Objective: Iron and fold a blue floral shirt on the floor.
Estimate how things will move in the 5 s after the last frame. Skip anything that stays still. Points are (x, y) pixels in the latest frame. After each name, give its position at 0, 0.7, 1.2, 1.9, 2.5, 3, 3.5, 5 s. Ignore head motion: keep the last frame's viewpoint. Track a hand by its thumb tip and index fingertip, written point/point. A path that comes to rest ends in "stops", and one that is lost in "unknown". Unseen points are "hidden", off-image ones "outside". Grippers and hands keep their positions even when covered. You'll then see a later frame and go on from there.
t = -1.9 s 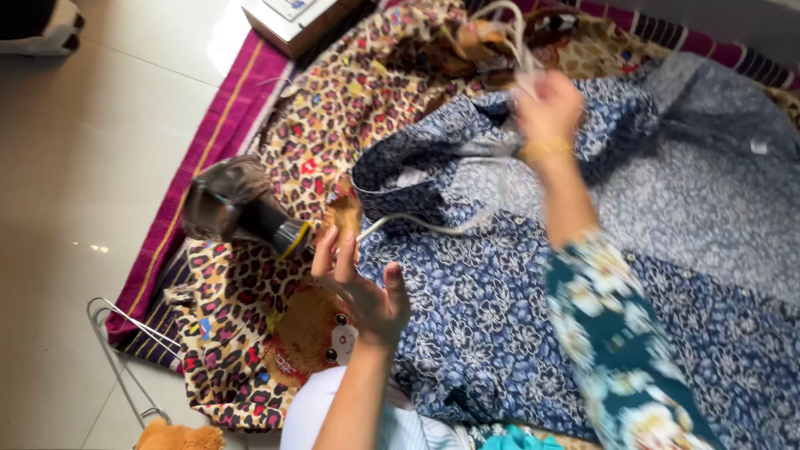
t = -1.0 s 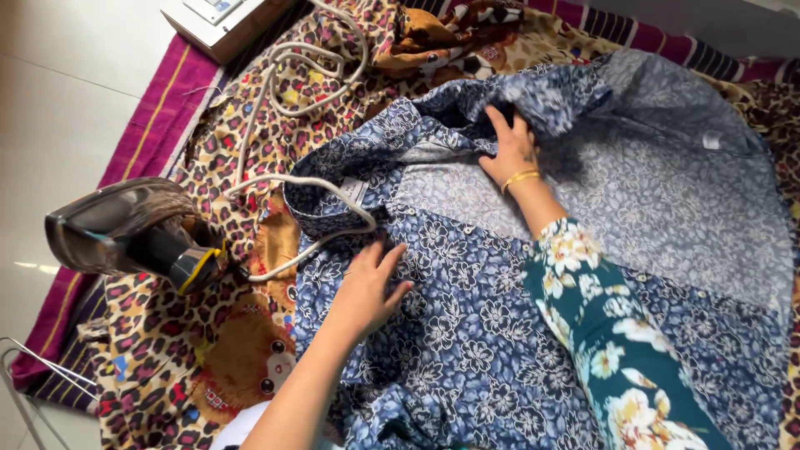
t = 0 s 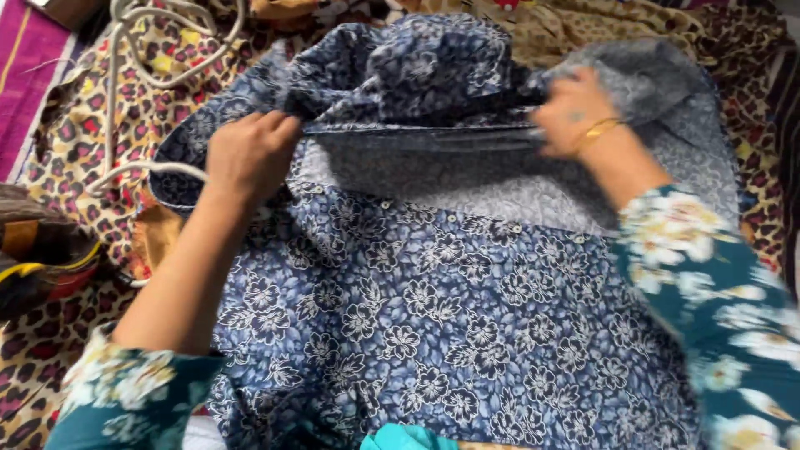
blue floral shirt: (450, 225) (470, 241) (477, 228) (475, 254) (444, 234) (427, 220) (435, 225) (468, 229)
left hand: (290, 131)/(287, 135) (278, 173)/(276, 174) (351, 209)/(363, 179) (369, 219)/(358, 193) (359, 221)/(338, 184) (337, 210)/(332, 184) (218, 72)/(227, 73) (381, 193)/(392, 183)
right hand: (548, 156)/(551, 130) (657, 240)/(657, 210) (508, 257)/(497, 235) (469, 157)/(497, 129) (410, 72)/(425, 68) (393, 24)/(393, 4) (381, 18)/(392, 5) (713, 170)/(753, 157)

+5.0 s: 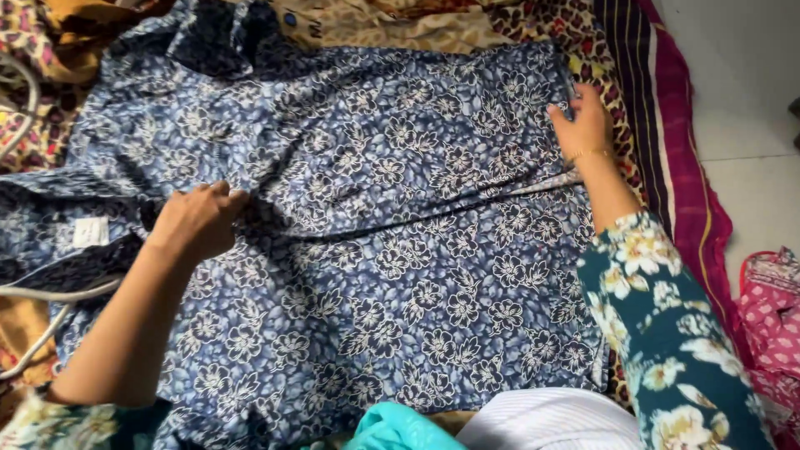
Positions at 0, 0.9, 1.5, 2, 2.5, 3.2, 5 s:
blue floral shirt: (331, 231) (323, 231) (321, 244) (353, 267) (318, 241) (321, 203) (311, 238)
left hand: (229, 222)/(243, 209) (376, 249)/(381, 239) (313, 176)/(308, 172) unknown
right hand: (548, 110)/(577, 89) (553, 197)/(549, 178) (571, 185)/(564, 179) (576, 39)/(564, 51) (517, 76)/(531, 56) (580, 186)/(558, 161) unknown

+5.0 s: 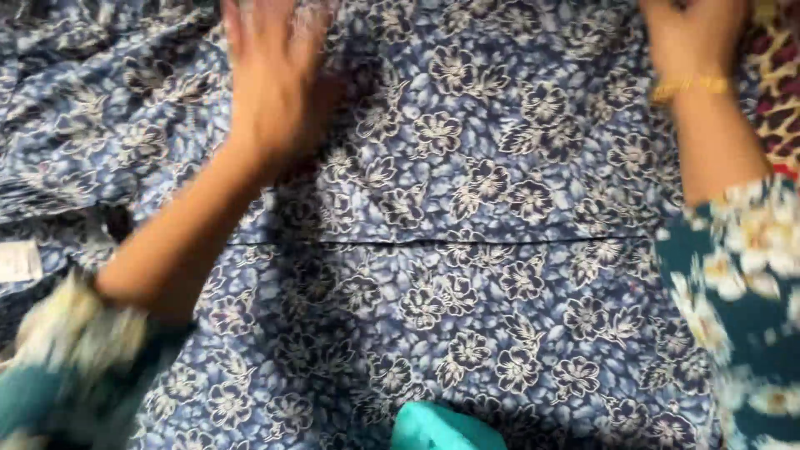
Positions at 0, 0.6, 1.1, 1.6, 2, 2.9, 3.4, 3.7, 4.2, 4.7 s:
blue floral shirt: (388, 231) (378, 193) (379, 187) (368, 192) (392, 195) (375, 182) (387, 183) (388, 183) (392, 186) (377, 186)
left hand: (326, 81)/(321, 23) (416, 196)/(439, 156) (409, 187)/(431, 154) (354, 203)/(373, 165) (220, 236)/(219, 208) (203, 239)/(196, 237) (222, 230)/(211, 225) (219, 227)/(214, 224) (214, 227)/(208, 221) (211, 232)/(200, 224)

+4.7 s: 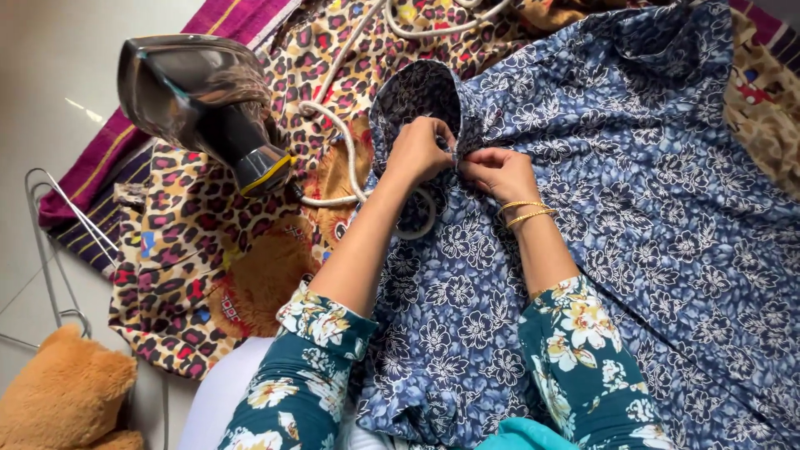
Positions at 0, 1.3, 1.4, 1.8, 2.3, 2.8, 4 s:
blue floral shirt: (594, 262) (582, 257) (580, 259) (572, 256) stops
left hand: (452, 161)/(449, 147) (439, 166)/(433, 156) (438, 168)/(433, 161) (441, 165)/(439, 155) (477, 163)/(456, 137) (456, 162)/(433, 144) (437, 158)/(433, 136)
right hand: (465, 168)/(466, 162) (455, 171)/(461, 173) (455, 174)/(460, 174) (453, 176)/(462, 175) (455, 173)/(466, 175) (455, 175)/(459, 178) (462, 169)/(466, 171)

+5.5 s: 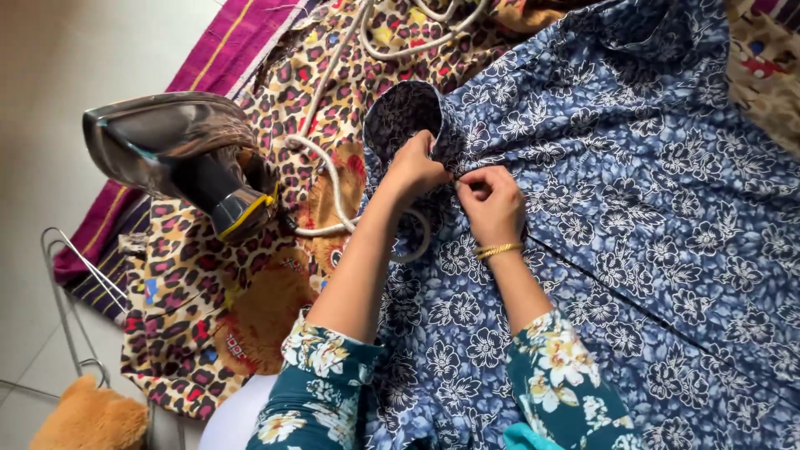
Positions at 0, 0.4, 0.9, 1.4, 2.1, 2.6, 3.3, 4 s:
blue floral shirt: (581, 256) (579, 263) (575, 264) (572, 259) (571, 263) stops
right hand: (458, 187)/(462, 185) (442, 195)/(456, 189) (456, 186)/(465, 182) (456, 178)/(463, 180) (455, 175)/(448, 174) (440, 185)/(449, 186) (448, 185)/(444, 185) (437, 186)/(457, 172)

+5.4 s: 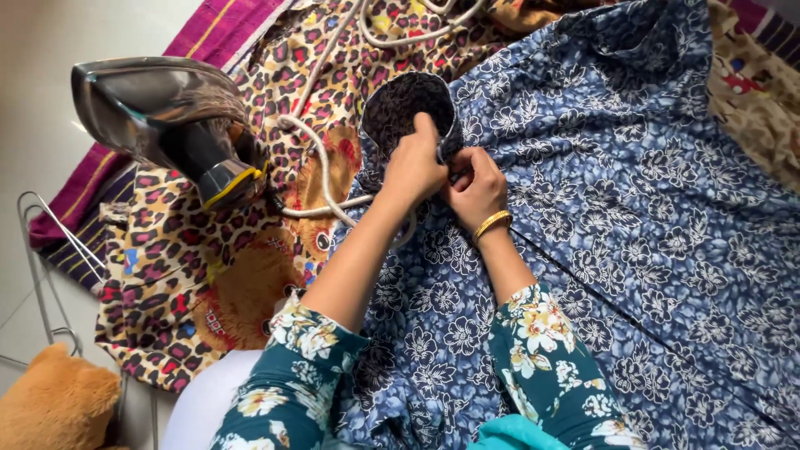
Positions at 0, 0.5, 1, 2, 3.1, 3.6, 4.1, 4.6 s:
left hand: (436, 160)/(425, 134) (437, 163)/(432, 139) (444, 169)/(430, 140) (429, 171)/(409, 119) (397, 131)/(409, 117) (449, 183)/(452, 131) (446, 175)/(452, 135) (442, 180)/(451, 146)
right hand: (448, 175)/(458, 166) (448, 182)/(453, 169) (450, 177)/(457, 173) (444, 183)/(445, 174) (497, 294)/(517, 250) (576, 312)/(607, 292) (589, 307)/(618, 284) (615, 287)/(632, 272)

